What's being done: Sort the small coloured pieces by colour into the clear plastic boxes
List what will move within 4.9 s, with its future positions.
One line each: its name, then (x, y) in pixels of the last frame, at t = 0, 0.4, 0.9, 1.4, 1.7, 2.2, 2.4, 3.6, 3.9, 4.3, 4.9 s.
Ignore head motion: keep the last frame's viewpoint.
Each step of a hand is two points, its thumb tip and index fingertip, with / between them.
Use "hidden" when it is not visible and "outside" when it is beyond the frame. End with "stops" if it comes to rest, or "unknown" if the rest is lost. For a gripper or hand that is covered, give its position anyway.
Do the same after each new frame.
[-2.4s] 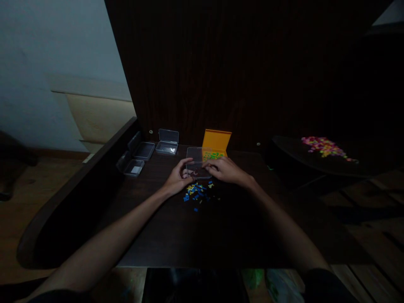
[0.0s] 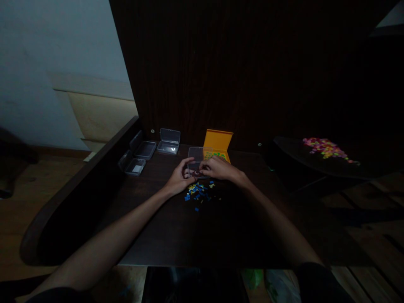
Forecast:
right hand: (202, 171)/(200, 171) (209, 169)/(202, 169) (212, 172)/(200, 172) (215, 172)/(211, 172) (213, 182)/(208, 182) (213, 183)/(211, 184) (212, 183)/(209, 184) (203, 167)/(203, 169) (205, 169)/(205, 170) (206, 170)/(205, 171) (214, 171)/(213, 172)

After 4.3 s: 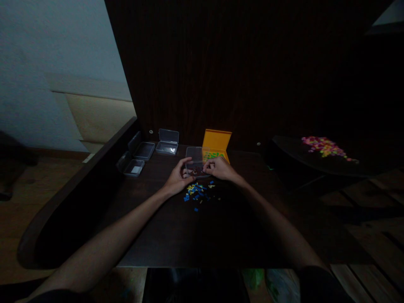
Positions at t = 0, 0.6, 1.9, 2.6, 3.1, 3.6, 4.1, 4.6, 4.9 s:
right hand: (205, 171)/(204, 171) (213, 171)/(212, 172) (212, 178)/(211, 179) (207, 169)/(204, 172) (216, 183)/(213, 183) (213, 185)/(210, 188) (216, 188)/(212, 188) (214, 193)/(212, 191) (213, 192)/(211, 191)

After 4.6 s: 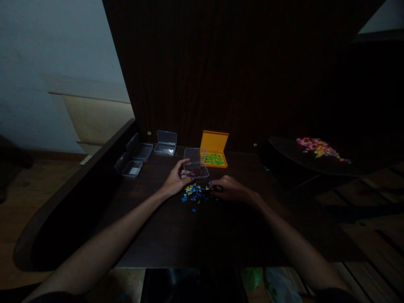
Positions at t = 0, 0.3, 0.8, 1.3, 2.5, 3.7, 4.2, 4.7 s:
right hand: (212, 193)/(210, 192) (211, 192)/(209, 191) (206, 176)/(205, 175) (211, 173)/(210, 174) (211, 173)/(209, 175) (206, 172)/(200, 173) (211, 180)/(207, 181) (206, 184)/(202, 183)

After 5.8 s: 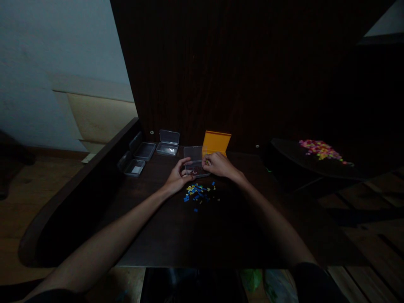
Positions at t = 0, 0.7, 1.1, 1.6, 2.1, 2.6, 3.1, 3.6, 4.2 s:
right hand: (205, 166)/(203, 167) (208, 176)/(207, 178) (205, 187)/(201, 187) (206, 186)/(205, 188) (197, 170)/(198, 171) (194, 171)/(193, 170) (205, 178)/(201, 178) (204, 185)/(198, 186) (205, 188)/(202, 186)

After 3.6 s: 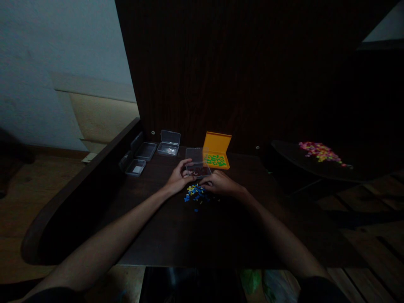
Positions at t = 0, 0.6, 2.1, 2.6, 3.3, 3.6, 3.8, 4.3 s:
right hand: (204, 186)/(198, 187) (205, 188)/(203, 186) (201, 178)/(198, 178) (201, 187)/(196, 188) (201, 188)/(198, 190) (203, 191)/(197, 191) (203, 192)/(198, 191) (200, 173)/(197, 171)

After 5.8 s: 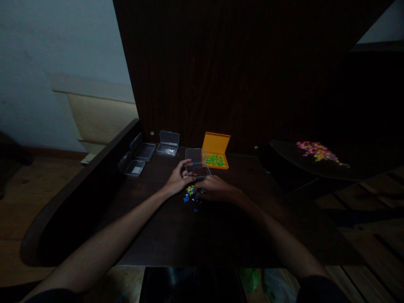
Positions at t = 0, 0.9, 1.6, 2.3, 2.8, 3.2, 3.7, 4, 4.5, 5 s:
right hand: (200, 196)/(195, 195) (198, 176)/(196, 176) (192, 173)/(187, 175) (197, 168)/(188, 167) (199, 169)/(192, 167) (199, 186)/(196, 185) (197, 196)/(194, 196) (194, 195)/(195, 195) (196, 196)/(195, 194) (202, 178)/(200, 179)

